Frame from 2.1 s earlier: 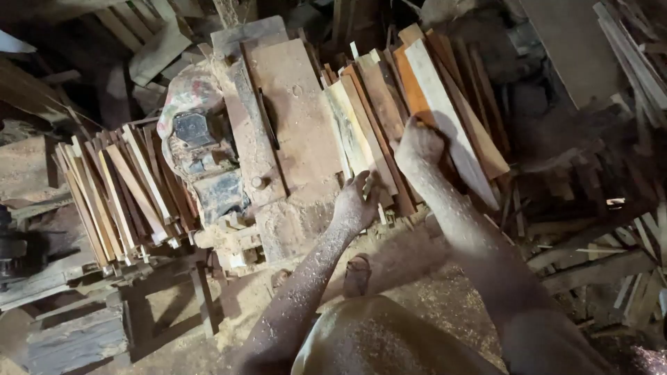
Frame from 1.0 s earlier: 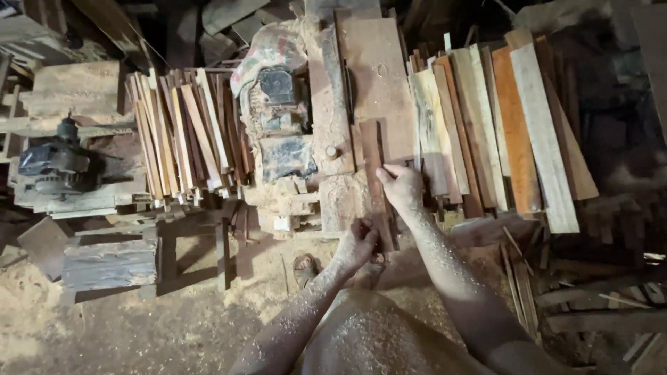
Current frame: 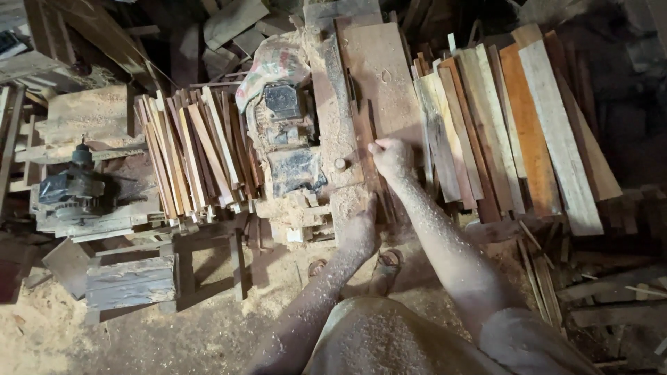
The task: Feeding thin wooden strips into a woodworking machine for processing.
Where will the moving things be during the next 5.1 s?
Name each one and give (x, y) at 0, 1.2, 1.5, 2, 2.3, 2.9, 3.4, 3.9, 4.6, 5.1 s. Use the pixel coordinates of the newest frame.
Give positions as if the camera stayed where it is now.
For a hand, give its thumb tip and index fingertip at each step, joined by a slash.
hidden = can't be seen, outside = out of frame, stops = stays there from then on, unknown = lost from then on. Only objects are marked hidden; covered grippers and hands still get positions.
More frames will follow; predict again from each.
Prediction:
tan wooden strip: (370, 161) (368, 164) (380, 204) (391, 231) (407, 160) (399, 190) (377, 189) (375, 181) (370, 156) (364, 128)
left hand: (382, 234)/(372, 198) (393, 218)/(367, 201) (382, 251)/(382, 253) (386, 258)/(391, 283) (366, 203)/(364, 200) (375, 251)/(375, 251) (399, 254)/(378, 241) (384, 245)/(377, 216) (385, 227)/(380, 194) (382, 199)/(375, 166)
right hand: (366, 145)/(373, 141) (368, 177)/(375, 172) (385, 206)/(392, 202) (402, 208)/(374, 198) (398, 194)/(413, 198) (396, 192)/(395, 188) (370, 184)/(379, 177) (373, 178)/(378, 171) (368, 152)/(374, 146) (368, 149)/(375, 143)

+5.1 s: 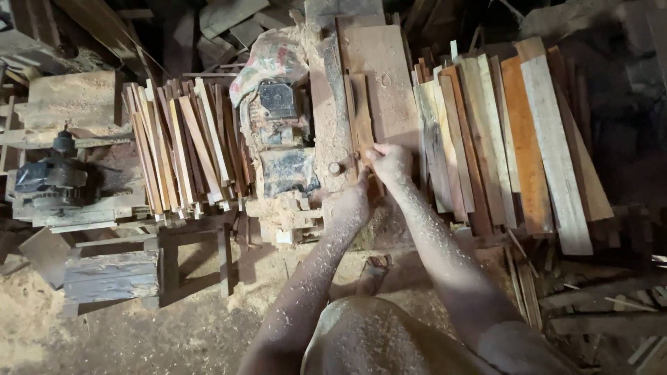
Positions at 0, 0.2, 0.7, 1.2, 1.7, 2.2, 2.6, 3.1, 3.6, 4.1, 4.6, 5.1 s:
tan wooden strip: (362, 130) (360, 123) (369, 188) (354, 230) (348, 186) (374, 200) (363, 190) (361, 172) (356, 147) (352, 123) (374, 223) (368, 193)
left hand: (377, 205)/(371, 171) (366, 194)/(366, 162) (385, 241)/(376, 222) (380, 262)/(375, 263) (358, 248)/(353, 250) (382, 241)/(371, 237) (378, 270)/(360, 229) (359, 245)/(363, 209) (358, 220)/(362, 196) (370, 200)/(356, 161) (377, 258)/(377, 279) (378, 240)/(376, 237)
right hand: (365, 151)/(372, 145) (364, 141)/(371, 136) (377, 214)/(380, 206) (375, 190)/(380, 194) (367, 279)/(376, 274) (368, 190)/(376, 183) (360, 183)/(366, 179) (354, 167)/(362, 161) (359, 171)/(366, 165) (355, 149)/(361, 143) (396, 229)/(375, 209) (367, 177)/(375, 172)

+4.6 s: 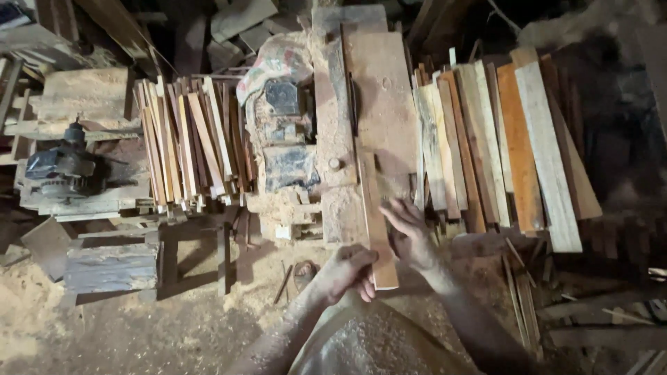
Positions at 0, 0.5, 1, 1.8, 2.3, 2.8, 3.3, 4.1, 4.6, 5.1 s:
tan wooden strip: (376, 219) (371, 192) (363, 181) (357, 141) (355, 119) (363, 184) (365, 191) (379, 176) (357, 175) (222, 172)
thin pale wood offcut: hidden hidden hidden hidden hidden hidden hidden (309, 216) (300, 236) (291, 258)
left hand: (378, 252)/(378, 272) (379, 237)/(378, 235) (376, 255)/(370, 219) (372, 215)/(365, 177) (363, 188)/(360, 156) (383, 236)/(369, 234) (375, 250)/(372, 248) (394, 246)/(389, 241) (371, 239)/(366, 237) (249, 214)/(247, 218)
right hand: (397, 227)/(377, 205) (370, 177)/(378, 173) (359, 171)/(366, 166) (359, 164)/(367, 160) (358, 145)/(365, 143) (360, 218)/(371, 216) (363, 217)/(376, 204) (355, 244)/(357, 236) (357, 235)/(352, 230) (257, 221)/(251, 211)

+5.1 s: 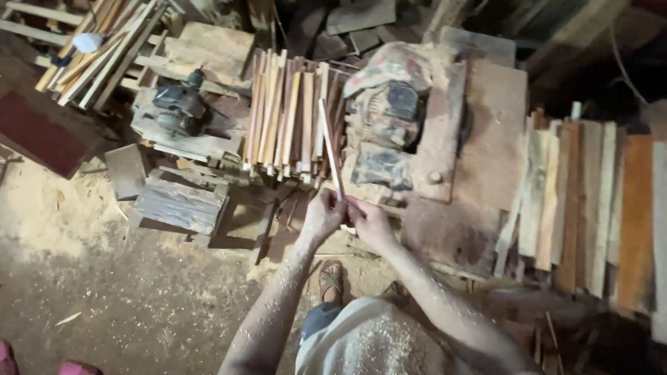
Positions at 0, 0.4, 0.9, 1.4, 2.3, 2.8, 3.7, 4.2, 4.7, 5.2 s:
tan wooden strip: (331, 152) (284, 110) hidden hidden hidden hidden hidden hidden hidden hidden
reddish-brown wooden plank: (571, 206) (571, 206) (571, 206) (555, 190) (483, 234) (504, 192) (453, 227) (454, 208) (459, 176) (464, 147)
left hand: (343, 198)/(337, 201) (286, 150)/(272, 140) (410, 206)/(411, 200) (503, 255)/(499, 249) (466, 280)/(459, 268) (471, 273)/(471, 247) (434, 312)/(421, 281) (436, 284)/(453, 252) (439, 268)/(449, 220) (453, 231)/(459, 188)
right hand: (347, 207)/(343, 195) (296, 171)/(295, 160) (428, 204)/(431, 193) (548, 227)/(560, 228) (493, 253)/(493, 228) (471, 201)/(498, 201) (456, 202)/(462, 200) (452, 188)/(458, 187) (451, 198)/(460, 195) (455, 175)/(462, 174)

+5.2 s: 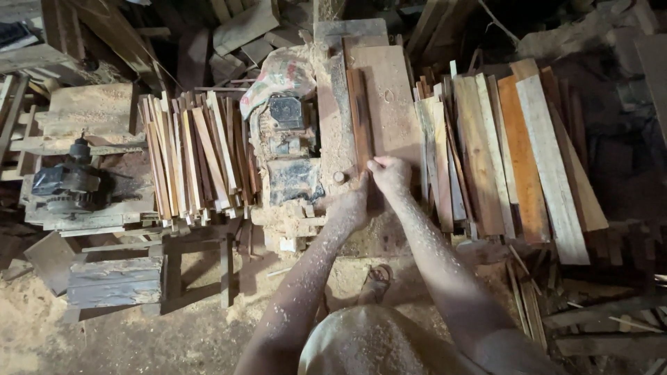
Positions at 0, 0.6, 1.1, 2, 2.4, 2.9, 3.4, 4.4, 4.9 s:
reddish-brown wooden plank: (361, 133) (374, 222) (397, 182) (371, 209) (368, 190) (361, 145) (368, 211) (380, 229) (365, 210)
left hand: (373, 218)/(366, 175) (383, 278)/(379, 299) (384, 274)/(385, 259) (368, 282)/(372, 256) (368, 262)/(376, 236) (365, 228)/(367, 192) (367, 261)/(364, 260) (391, 285)/(389, 285) (376, 299)/(370, 253)
right hand: (366, 161)/(373, 157) (391, 249)/(385, 238) (395, 184)/(394, 186) (367, 189)/(375, 183) (361, 170)/(369, 166) (362, 170)/(372, 167) (366, 225)/(380, 221) (372, 219)/(383, 211) (358, 191)/(368, 187)

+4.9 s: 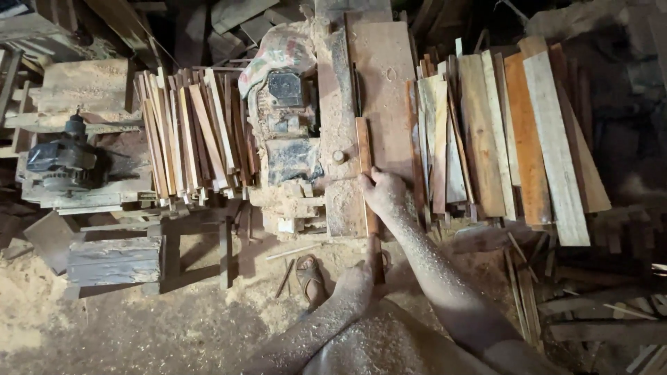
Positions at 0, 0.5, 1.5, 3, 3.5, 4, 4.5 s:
reddish-brown wooden plank: (368, 193) (366, 172) (357, 109) (368, 199) (365, 186) (361, 144) (359, 113)
left hand: (378, 281)/(372, 236) (362, 252)/(364, 246) (371, 200)/(366, 155) (388, 276)/(380, 266) (390, 263)/(376, 235) (379, 236)/(370, 197) (372, 198)/(366, 172)
right hand: (362, 173)/(372, 169) (355, 153)/(366, 151) (360, 140)/(366, 137) (360, 187)/(368, 181) (362, 172)/(369, 167) (358, 167)/(366, 163) (362, 143)/(367, 142)

